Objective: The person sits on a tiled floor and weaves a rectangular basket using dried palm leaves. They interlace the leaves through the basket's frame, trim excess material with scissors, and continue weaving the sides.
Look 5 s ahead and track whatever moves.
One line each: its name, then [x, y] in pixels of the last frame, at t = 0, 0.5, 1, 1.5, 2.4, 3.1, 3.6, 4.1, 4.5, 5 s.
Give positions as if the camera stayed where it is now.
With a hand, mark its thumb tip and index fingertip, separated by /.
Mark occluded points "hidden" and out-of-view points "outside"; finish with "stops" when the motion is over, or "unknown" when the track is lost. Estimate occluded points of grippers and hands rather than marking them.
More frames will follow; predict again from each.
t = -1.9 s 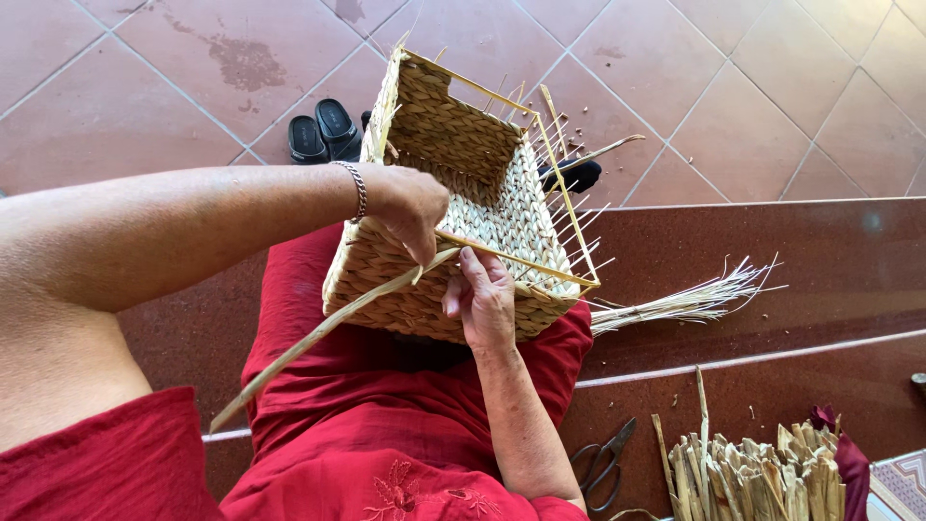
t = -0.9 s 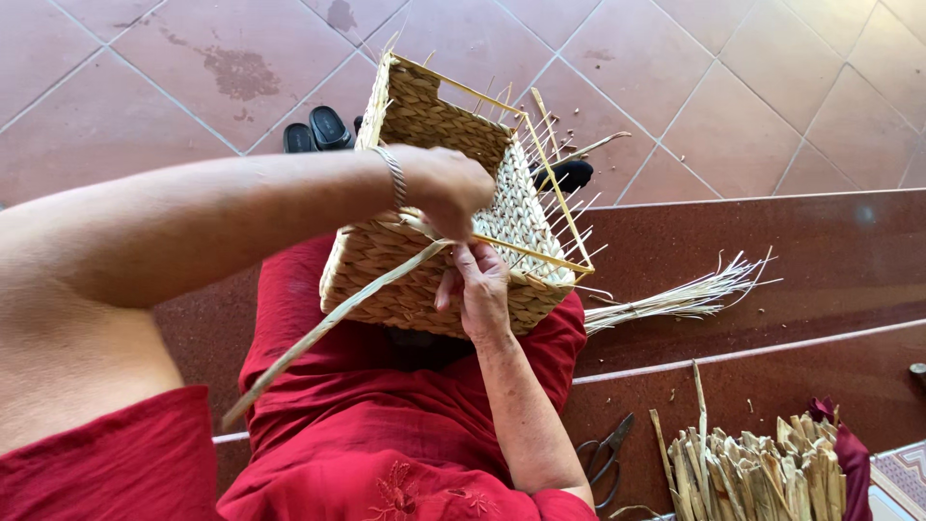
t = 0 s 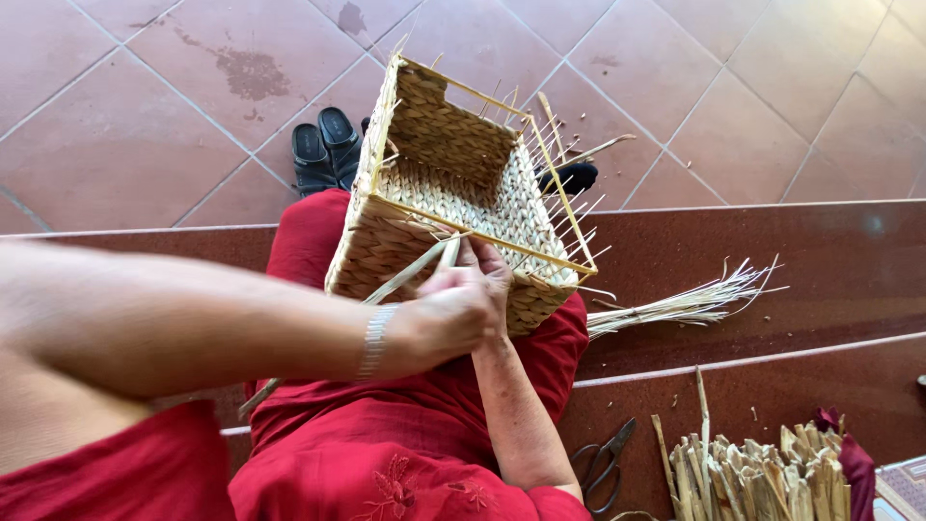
long tapered palm leaf strand: [369, 301] [352, 307] [553, 273] [346, 141] [364, 219] [332, 200] [320, 200] [318, 261] [371, 245] [390, 236]
thick palm leaf strand: [449, 256] [338, 240] [315, 239] [300, 258] [383, 242] [358, 228] [384, 219] [332, 180] [365, 217] [353, 210]
left hand: [451, 291]/[449, 284] [390, 244]/[386, 239] [410, 238]/[440, 211] [403, 261]/[429, 227] [375, 221]/[361, 219] [365, 228]/[363, 212] [410, 241]/[423, 211] [425, 252]/[436, 226] [394, 210]/[388, 203] [386, 209]/[367, 187]
right hand: [468, 247]/[455, 237] [449, 260]/[464, 243] [469, 240]/[471, 229] [455, 228]/[451, 216] [468, 215]/[470, 225] [439, 237]/[445, 220] [454, 220]/[452, 207] [442, 211]/[445, 204] [431, 223]/[436, 215] [450, 205]/[462, 203]

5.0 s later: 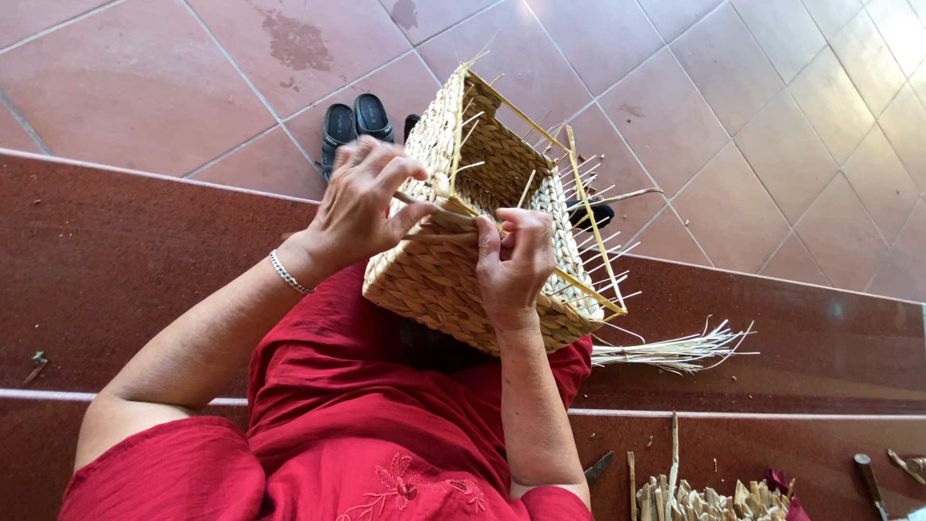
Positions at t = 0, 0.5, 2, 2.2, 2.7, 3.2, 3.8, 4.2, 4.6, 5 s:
woven rectangular basket: [489, 217] [491, 218] [491, 222] [490, 224] [490, 221] [487, 217] [488, 219] [472, 244] [478, 240] [489, 225]
dark metal scissors: [598, 469] [598, 469] [598, 469] [598, 469] [598, 469] [598, 469] [598, 469] [598, 469] [601, 482] [631, 419]
long tapered palm leaf strand: [427, 236] [367, 254] [440, 245] [444, 240] [452, 243] [444, 168] [449, 142] stops
thick palm leaf strand: [431, 208] [412, 200] [408, 185] stops
left hand: [430, 209]/[417, 185] [394, 265]/[401, 245] [458, 196]/[469, 208] [459, 205]/[470, 210] [466, 209]/[472, 209] [432, 106]/[420, 105] [371, 174]/[372, 172] [357, 224]/[367, 207] [351, 219]/[354, 215] [409, 235]/[404, 234]
right hand: [488, 218]/[499, 218] [476, 246]/[472, 217] [456, 238]/[468, 213] [455, 249]/[468, 213] [452, 252]/[471, 224] [481, 244]/[510, 224] [622, 344]/[630, 343] [590, 457]/[597, 454] [537, 482]/[562, 488] [620, 476]/[622, 423]

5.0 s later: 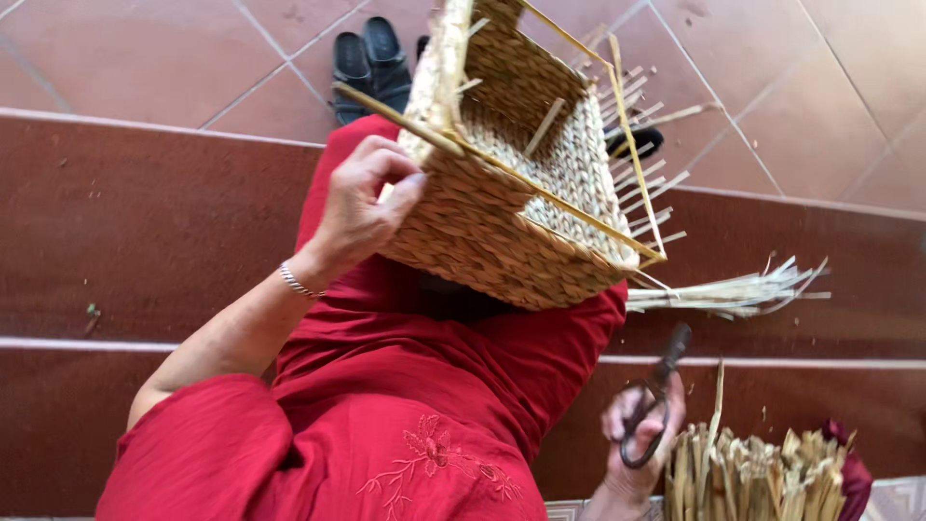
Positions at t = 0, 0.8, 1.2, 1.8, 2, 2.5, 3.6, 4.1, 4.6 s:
dark metal scissors: [655, 394] [441, 235] [479, 286] [629, 413] [641, 416] [573, 255] [693, 352] [652, 417] [659, 433]
left hand: [418, 178]/[413, 178] [441, 190]/[433, 193] [382, 167]/[384, 146] [408, 176]/[403, 167] [462, 191]/[463, 177] [531, 138]/[527, 131] [330, 190]/[348, 164] [402, 187]/[381, 114] unknown
right hand: [653, 427]/[660, 372] [514, 262]/[483, 234] [493, 317]/[489, 266] [600, 412]/[625, 411] [607, 402]/[636, 394] [523, 269]/[569, 215] [635, 342]/[660, 335] [592, 398]/[618, 402] [567, 403]/[597, 401]

